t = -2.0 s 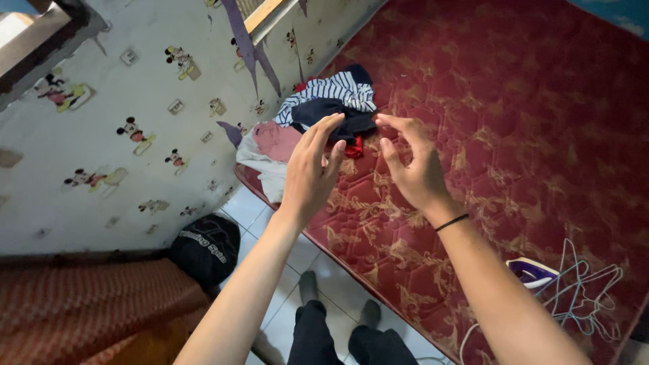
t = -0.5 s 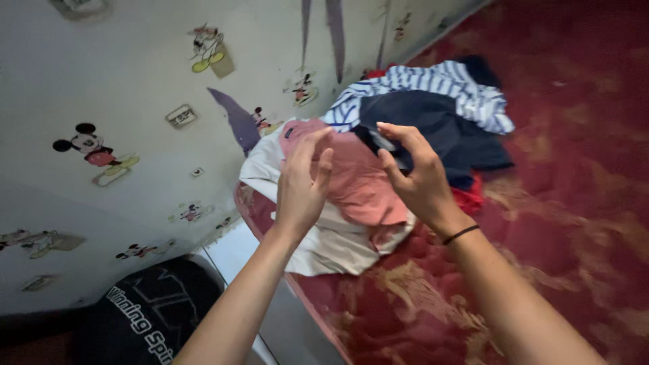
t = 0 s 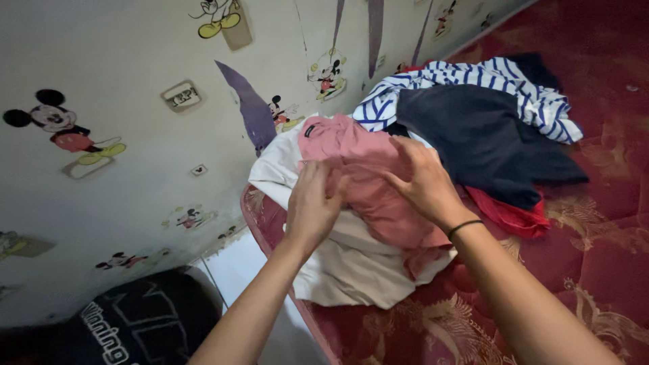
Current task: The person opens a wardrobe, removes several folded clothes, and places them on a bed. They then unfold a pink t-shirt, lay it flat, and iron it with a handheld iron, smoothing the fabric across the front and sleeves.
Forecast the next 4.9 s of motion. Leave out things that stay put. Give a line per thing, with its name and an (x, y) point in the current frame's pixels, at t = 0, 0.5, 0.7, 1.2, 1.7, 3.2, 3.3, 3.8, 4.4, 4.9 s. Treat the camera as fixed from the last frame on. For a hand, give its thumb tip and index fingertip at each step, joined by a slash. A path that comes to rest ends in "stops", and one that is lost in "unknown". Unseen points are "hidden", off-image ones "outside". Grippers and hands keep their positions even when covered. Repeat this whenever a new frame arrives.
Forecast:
pink t-shirt: (367, 180) (396, 154) (478, 123) outside outside outside outside outside outside outside
left hand: (348, 178)/(335, 167) (373, 249)/(383, 192) (361, 221)/(383, 185) (382, 116)/(363, 92) (531, 191)/(561, 185) outside outside outside outside outside
right hand: (384, 175)/(393, 137) (449, 119)/(448, 124) (593, 85)/(578, 92) outside outside outside outside outside outside outside

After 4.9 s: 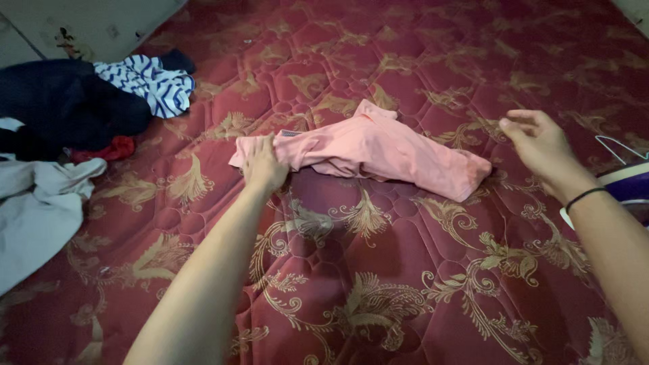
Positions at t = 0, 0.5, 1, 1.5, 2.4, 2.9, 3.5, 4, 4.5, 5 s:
pink t-shirt: (367, 150) (386, 147) (428, 154) (426, 157) (381, 170) (411, 133) (437, 146) (436, 158) (393, 165) (397, 245)
left hand: (284, 158)/(270, 131) (376, 151)/(377, 148) (330, 183)/(344, 155) (376, 198)/(388, 169) (313, 113)/(305, 95) (429, 174)/(402, 127) (333, 133)/(333, 124) (362, 185)/(362, 174) (312, 141)/(320, 132) (372, 197)/(384, 201)
right hand: (503, 125)/(510, 115) (431, 151)/(419, 159) (495, 138)/(507, 106) (397, 207)/(394, 194) (484, 189)/(505, 191) (498, 53)/(480, 65) (590, 62)/(571, 67) (576, 73)/(565, 71) (516, 148)/(505, 149) (454, 208)/(445, 210)

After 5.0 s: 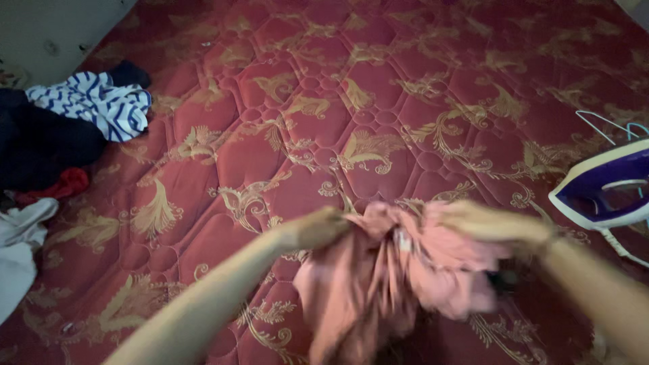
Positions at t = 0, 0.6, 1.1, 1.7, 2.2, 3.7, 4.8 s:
pink t-shirt: (385, 269) (372, 177) outside (384, 94) (381, 107) (379, 122) (381, 126)
left hand: (351, 220)/(365, 222) (265, 89)/(267, 95) outside (266, 135)/(257, 111) (253, 137)/(249, 121) (406, 227)/(413, 217) (237, 187)/(255, 157)
right hand: (442, 217)/(432, 220) (556, 69)/(549, 65) (586, 31)/(578, 24) (498, 166)/(499, 151) (518, 190)/(509, 196) (495, 252)/(493, 212) (455, 252)/(460, 199)

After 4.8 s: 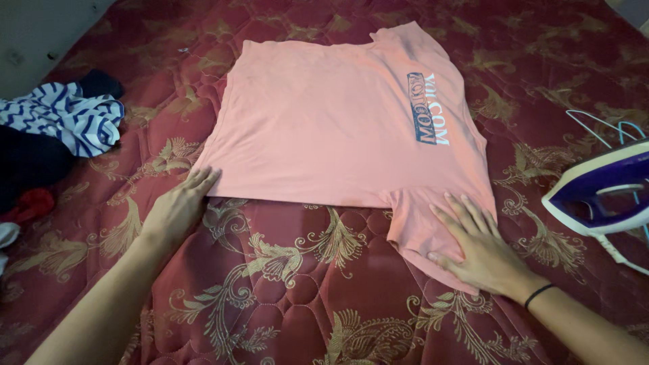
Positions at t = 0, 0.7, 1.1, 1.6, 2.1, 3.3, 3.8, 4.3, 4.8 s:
pink t-shirt: (350, 130) (333, 132) stops
purple and white iron: (603, 191) (603, 191) (636, 185) (526, 186) (452, 216) (461, 186) (479, 220) (480, 217) (486, 201)
left hand: (198, 202)/(216, 168) (392, 233)/(387, 194) (417, 257)/(429, 243) (441, 284)/(443, 269) (391, 193)/(386, 160) (396, 215)/(385, 192) (390, 221)/(383, 191) (395, 248)/(393, 208) (400, 279)/(404, 245)
right hand: (430, 258)/(432, 203) (613, 190)/outside (613, 201)/(619, 201) (510, 138)/(530, 154) (422, 174)/(442, 174) (443, 151)/(453, 149) (455, 181)/(463, 181) (453, 173)/(469, 171) (456, 157)/(471, 152)

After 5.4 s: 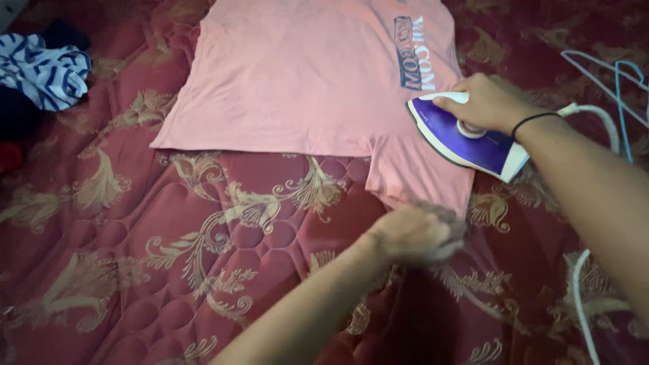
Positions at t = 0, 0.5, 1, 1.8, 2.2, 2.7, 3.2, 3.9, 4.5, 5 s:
purple and white iron: (467, 137) (469, 155) (480, 170) (450, 151) (442, 119) (448, 118) (444, 140) (432, 180) (441, 140) (444, 142)
left hand: (459, 244)/(459, 224) (361, 147)/(361, 126) (379, 153)/(383, 124) (393, 140)/(391, 108) (388, 149)/(387, 115) (381, 149)/(384, 119) (366, 156)/(354, 147) (374, 183)/(380, 160) (364, 181)/(371, 149) (361, 180)/(367, 151)
right hand: (437, 104)/(448, 103) (437, 123)/(457, 128) (446, 132)/(472, 135) (428, 113)/(457, 123) (424, 84)/(457, 93) (429, 82)/(457, 87) (420, 104)/(445, 102) (409, 149)/(440, 151) (421, 108)/(455, 109) (417, 112)/(448, 104)

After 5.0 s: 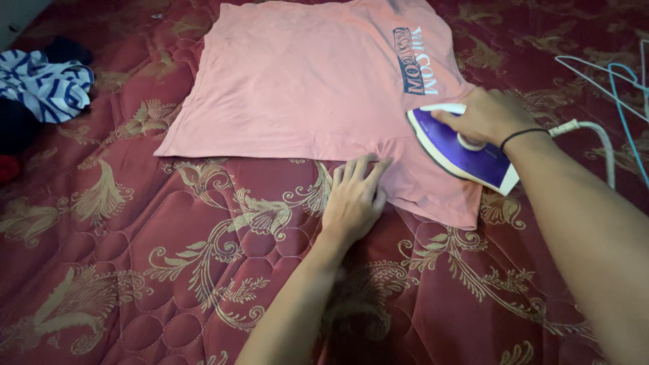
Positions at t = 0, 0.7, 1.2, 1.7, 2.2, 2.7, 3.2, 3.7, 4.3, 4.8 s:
purple and white iron: (462, 147) (463, 206) (458, 199) (438, 155) (455, 189) (451, 169) (466, 146) (475, 180) (467, 154) (474, 187)
left hand: (381, 188)/(387, 158) (386, 191)/(392, 151) (391, 177)/(397, 138) (391, 169)/(390, 133) (397, 156)/(399, 127) (397, 163)/(397, 130) (402, 157)/(397, 127) (391, 174)/(398, 144) (387, 173)/(389, 145) (387, 179)/(393, 151)
right hand: (434, 117)/(464, 108) (426, 186)/(453, 186) (429, 167)/(451, 157) (414, 116)/(430, 118) (428, 154)/(437, 159) (433, 130)/(448, 128) (452, 102)/(465, 103) (453, 146)/(460, 146) (446, 118)/(462, 118) (442, 156)/(456, 161)

